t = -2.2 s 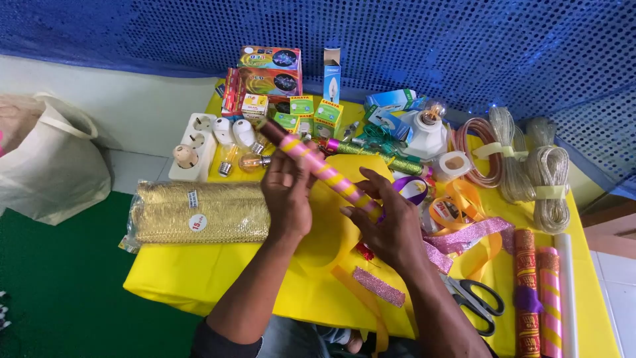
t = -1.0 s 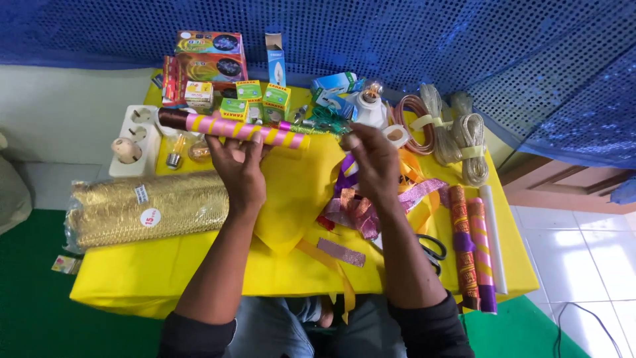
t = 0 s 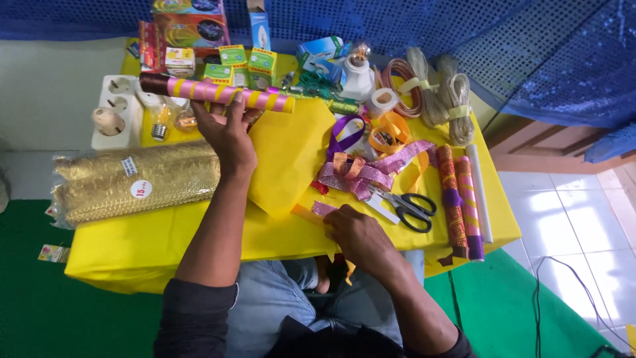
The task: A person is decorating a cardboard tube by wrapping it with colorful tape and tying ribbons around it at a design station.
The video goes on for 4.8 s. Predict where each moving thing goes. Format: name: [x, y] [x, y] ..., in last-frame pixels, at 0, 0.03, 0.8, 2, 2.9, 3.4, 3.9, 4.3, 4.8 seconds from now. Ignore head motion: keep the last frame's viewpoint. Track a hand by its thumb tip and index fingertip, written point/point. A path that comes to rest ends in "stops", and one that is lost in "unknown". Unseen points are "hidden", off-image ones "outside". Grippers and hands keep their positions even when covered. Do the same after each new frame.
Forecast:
pink and yellow striped tube: [218, 93] [217, 93] [206, 93] [194, 93] [163, 58] [212, 86] [233, 93] [236, 96] [241, 98]
yellow fabric sheet: [286, 157] [286, 157] [286, 157] [287, 134] [194, 183] stops
purple satin ribbon: [344, 132] [344, 132] [344, 132] [344, 132] [344, 132] [343, 129] [341, 136] [350, 118] [348, 129]
orange ribbon strip: [333, 239] [333, 239] [321, 184] [351, 194] stops
left hand: [238, 90]/[202, 82] [239, 90]/[202, 82] [223, 88]/[187, 82] [207, 86]/[177, 82] [184, 60]/[138, 42] [226, 88]/[202, 71] [250, 99]/[227, 78] [254, 105]/[229, 82] [259, 104]/[234, 82]
right hand: [329, 233]/[320, 220] [329, 230]/[321, 219] [328, 171]/[316, 171] [316, 143]/[311, 142] [298, 150]/[293, 135] [352, 134]/[347, 126] [343, 126]/[340, 117] [333, 137]/[328, 129] [351, 102]/[347, 86]

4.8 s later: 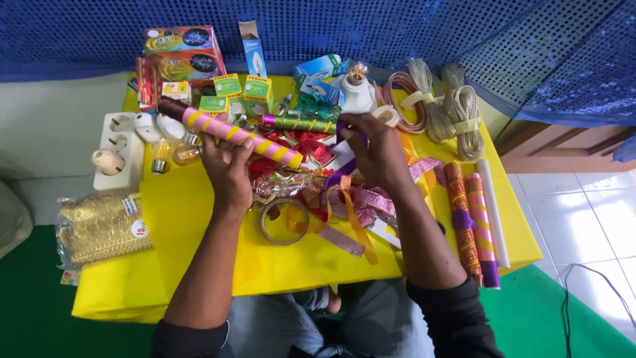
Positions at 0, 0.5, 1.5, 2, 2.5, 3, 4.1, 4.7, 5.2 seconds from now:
pink and yellow striped tube: [231, 133] [225, 133] [255, 135] [254, 138] [247, 132] [241, 132] [282, 212] [261, 179] [259, 177]
purple satin ribbon: [343, 159] [341, 110] [336, 128] [337, 127] [325, 130] [312, 127] [319, 133] [333, 125] [356, 123]
left hand: [249, 140]/[224, 117] [244, 141]/[220, 115] [279, 149]/[248, 118] [273, 151]/[241, 120] [274, 144]/[235, 117] [273, 149]/[236, 114] [301, 185]/[317, 166] [263, 147]/[263, 130] [254, 144]/[260, 131]
right hand: [344, 131]/[339, 115] [359, 79]/[353, 63] [351, 119]/[348, 109] [350, 123]/[351, 107] [333, 138]/[325, 132] [315, 157]/[311, 139] [329, 163]/[321, 151] [354, 128]/[345, 105] [383, 117]/[383, 103]

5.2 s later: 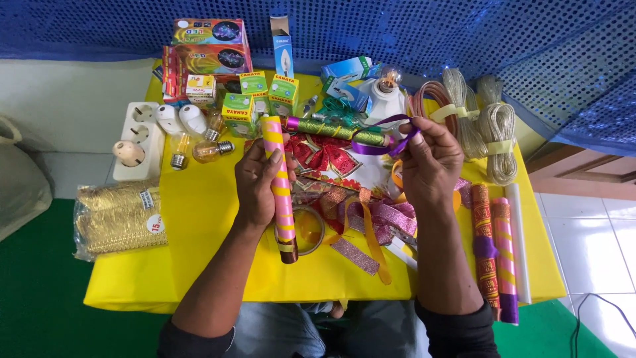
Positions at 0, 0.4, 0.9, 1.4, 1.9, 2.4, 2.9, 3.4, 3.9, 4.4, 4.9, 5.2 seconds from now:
pink and yellow striped tube: [280, 189] [282, 190] [277, 186] [261, 173] [295, 181] [281, 178] [278, 179] [279, 179] [283, 182] [293, 184] [315, 183] [322, 184]
purple satin ribbon: [386, 139] [406, 133] [400, 133] [402, 140] [398, 151] [367, 151] [360, 159] [360, 156] [361, 157] [365, 155] [360, 156] [371, 160]
left hand: [278, 155]/[285, 140] [278, 155]/[290, 142] [262, 148]/[285, 137] [238, 157]/[257, 131] [300, 169]/[300, 146] [270, 155]/[278, 142] [259, 151]/[275, 142] [256, 152]/[276, 143] [266, 157]/[282, 147] [284, 164]/[305, 153] [320, 162]/[334, 156] [324, 173]/[335, 164]
right hand: [416, 135]/[418, 120] [449, 131]/[440, 127] [437, 130]/[423, 133] [434, 131]/[418, 134] [436, 127]/[421, 129] [383, 135]/[385, 126] [335, 193]/[331, 177] [333, 207]/[322, 189] [333, 180]/[328, 171] [343, 171]/[335, 167] [364, 162]/[360, 162] [352, 174]/[350, 169]

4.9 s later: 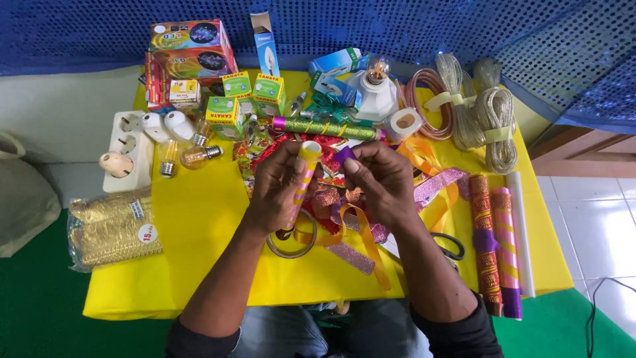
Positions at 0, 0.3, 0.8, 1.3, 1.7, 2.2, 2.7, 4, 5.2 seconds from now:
pink and yellow striped tube: [298, 186] [306, 187] [294, 189] [256, 179] [238, 170] [231, 167] [233, 169] [263, 173] [272, 170]
purple satin ribbon: [348, 154] [358, 158] [354, 157] [340, 180] [357, 165] [357, 165] [334, 190] [296, 207] [296, 207]
red tassel: [270, 160] [270, 160] [270, 160] [270, 160] [270, 160] [270, 160] [270, 160] hidden [301, 156]
left hand: [301, 165]/[317, 157] [306, 175]/[319, 165] [288, 169]/[309, 161] [231, 151]/[243, 138] [205, 146]/[213, 133] [194, 147]/[201, 132] [193, 149]/[202, 134] [254, 161]/[239, 139] [263, 167]/[245, 143]
right hand: [347, 162]/[344, 161] [334, 175]/[332, 171] [338, 172]/[335, 171] [333, 159]/[340, 144] [303, 202]/[296, 199] [304, 203]/[306, 203] [333, 161]/[331, 163] [326, 162]/[327, 154] [296, 163]/[293, 159]

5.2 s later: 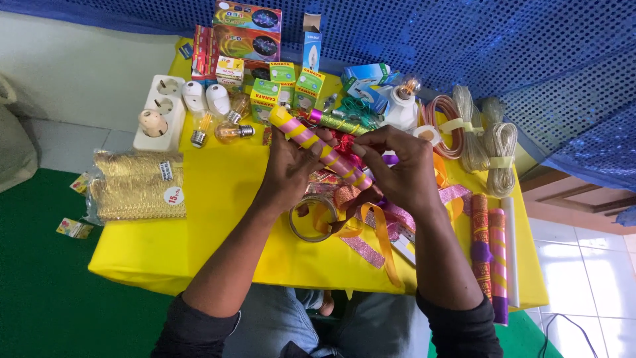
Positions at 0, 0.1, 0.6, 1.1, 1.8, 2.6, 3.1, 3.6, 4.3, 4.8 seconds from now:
red tassel: [345, 145] [344, 146] [347, 158] [344, 154] [346, 157] [344, 156] [342, 156] [342, 156] [345, 155] [344, 162]
left hand: [320, 146]/[302, 123] [321, 145]/[302, 121] [312, 143]/[291, 116] [331, 151]/[297, 113] [341, 161]/[308, 108] [336, 159]/[302, 108] [339, 160]/[292, 105] [333, 161]/[316, 125] [316, 157]/[321, 153] [332, 162]/[331, 146]
right hand: [357, 146]/[354, 142] [350, 151]/[347, 144] [376, 156]/[373, 149] [357, 168]/[368, 140] [362, 168]/[369, 145] [360, 167]/[372, 143] [363, 167]/[373, 145] [364, 166]/[375, 144] [374, 162]/[380, 140] [365, 169]/[371, 148]

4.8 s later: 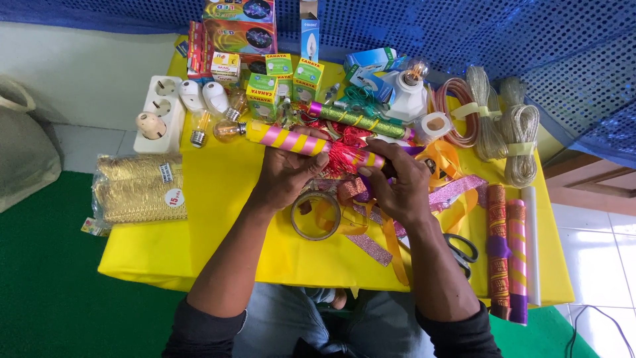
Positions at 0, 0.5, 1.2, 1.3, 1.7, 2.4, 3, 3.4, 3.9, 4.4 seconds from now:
red tassel: [344, 157] [344, 158] [346, 158] [344, 158] [338, 155] [332, 171] [327, 175] [329, 177] [333, 165] [339, 161]
left hand: [327, 160]/[325, 142] [333, 168]/[329, 140] [329, 162]/[324, 141] [326, 161]/[325, 141] [322, 151]/[318, 137] [331, 159]/[330, 142] [328, 154]/[328, 147] [337, 157]/[335, 149] [327, 148]/[323, 144] [335, 149]/[331, 146]
right hand: [362, 166]/[368, 143] [363, 168]/[366, 148] [365, 166]/[368, 145] [365, 167]/[368, 145] [338, 172]/[354, 149] [346, 155]/[342, 156] [337, 163]/[330, 158] [338, 169]/[332, 162] [315, 183]/[325, 175] [334, 174]/[335, 173]

